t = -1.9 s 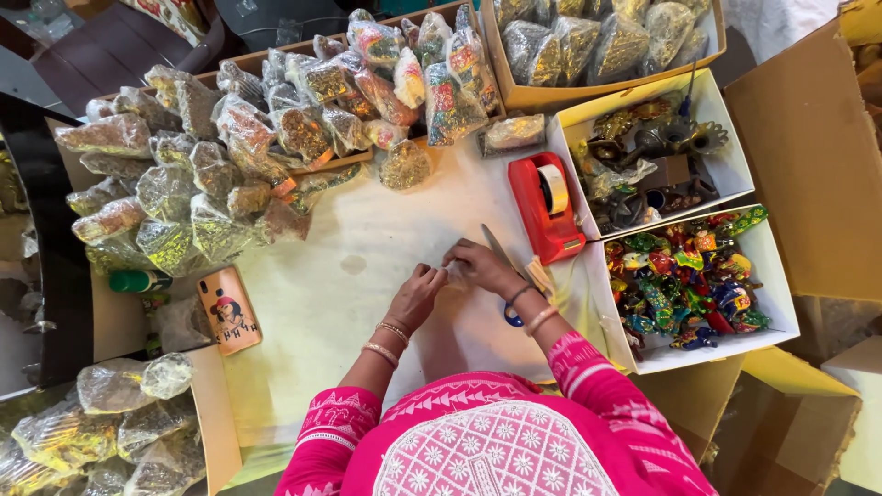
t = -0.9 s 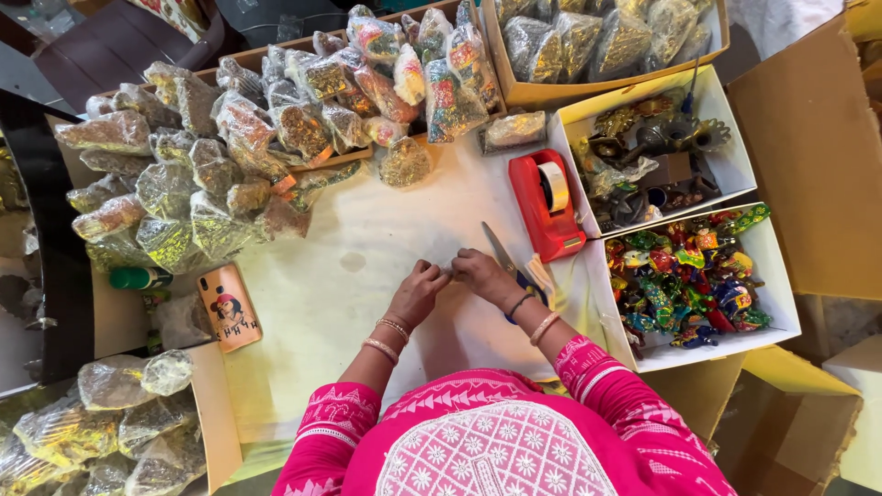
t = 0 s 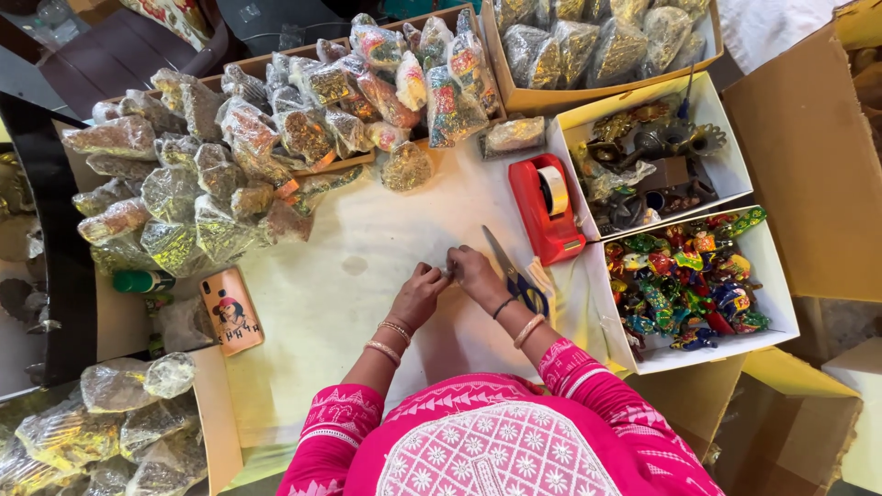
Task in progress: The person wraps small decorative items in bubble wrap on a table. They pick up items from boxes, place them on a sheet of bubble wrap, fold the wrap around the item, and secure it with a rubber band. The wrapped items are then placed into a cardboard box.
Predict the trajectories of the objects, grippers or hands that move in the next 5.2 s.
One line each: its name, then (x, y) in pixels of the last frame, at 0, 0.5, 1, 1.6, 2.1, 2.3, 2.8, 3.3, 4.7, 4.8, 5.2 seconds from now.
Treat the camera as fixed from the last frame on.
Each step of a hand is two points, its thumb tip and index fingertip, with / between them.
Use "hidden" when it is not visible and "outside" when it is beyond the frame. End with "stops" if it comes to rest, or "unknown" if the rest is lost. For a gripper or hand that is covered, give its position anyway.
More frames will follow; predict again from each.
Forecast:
right hand: (453, 272)/(452, 265) (457, 274)/(450, 260) (453, 268)/(452, 260) (455, 277)/(452, 275) (455, 282)/(453, 280) (453, 281)/(453, 282) (458, 293)/(443, 278) (455, 282)/(448, 272) (459, 276)/(458, 265) stops

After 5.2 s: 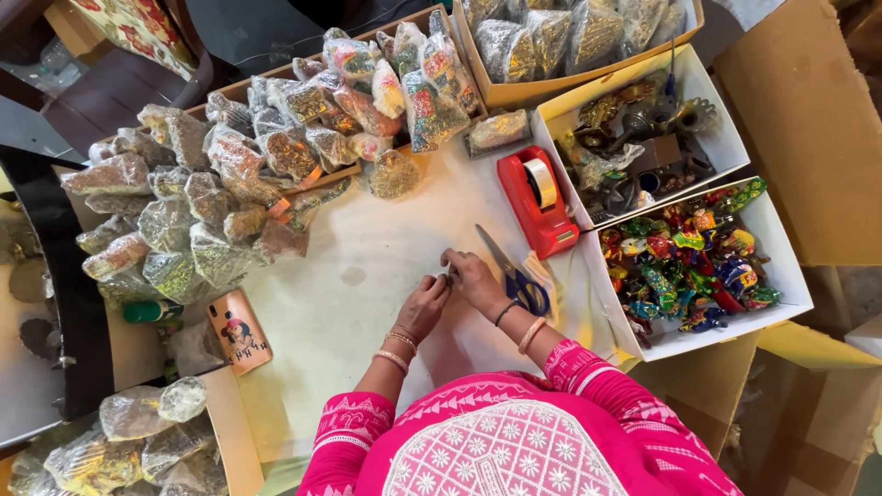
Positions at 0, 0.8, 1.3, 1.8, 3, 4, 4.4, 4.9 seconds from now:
small bubble-wrapped item: (449, 276) (450, 275) (443, 264) stops
strip of clear tape: hidden hidden hidden (563, 204) (553, 271) hidden hidden hidden
left hand: (440, 297)/(449, 282) (438, 293)/(448, 274) (434, 283)/(444, 264) stops
right hand: (453, 273)/(447, 263) (497, 258)/(493, 242) (569, 221)/(577, 219) (574, 215)/(579, 215) (569, 264)/(571, 259) (444, 258)/(452, 255) (445, 261)/(450, 250) (450, 272)/(459, 255)

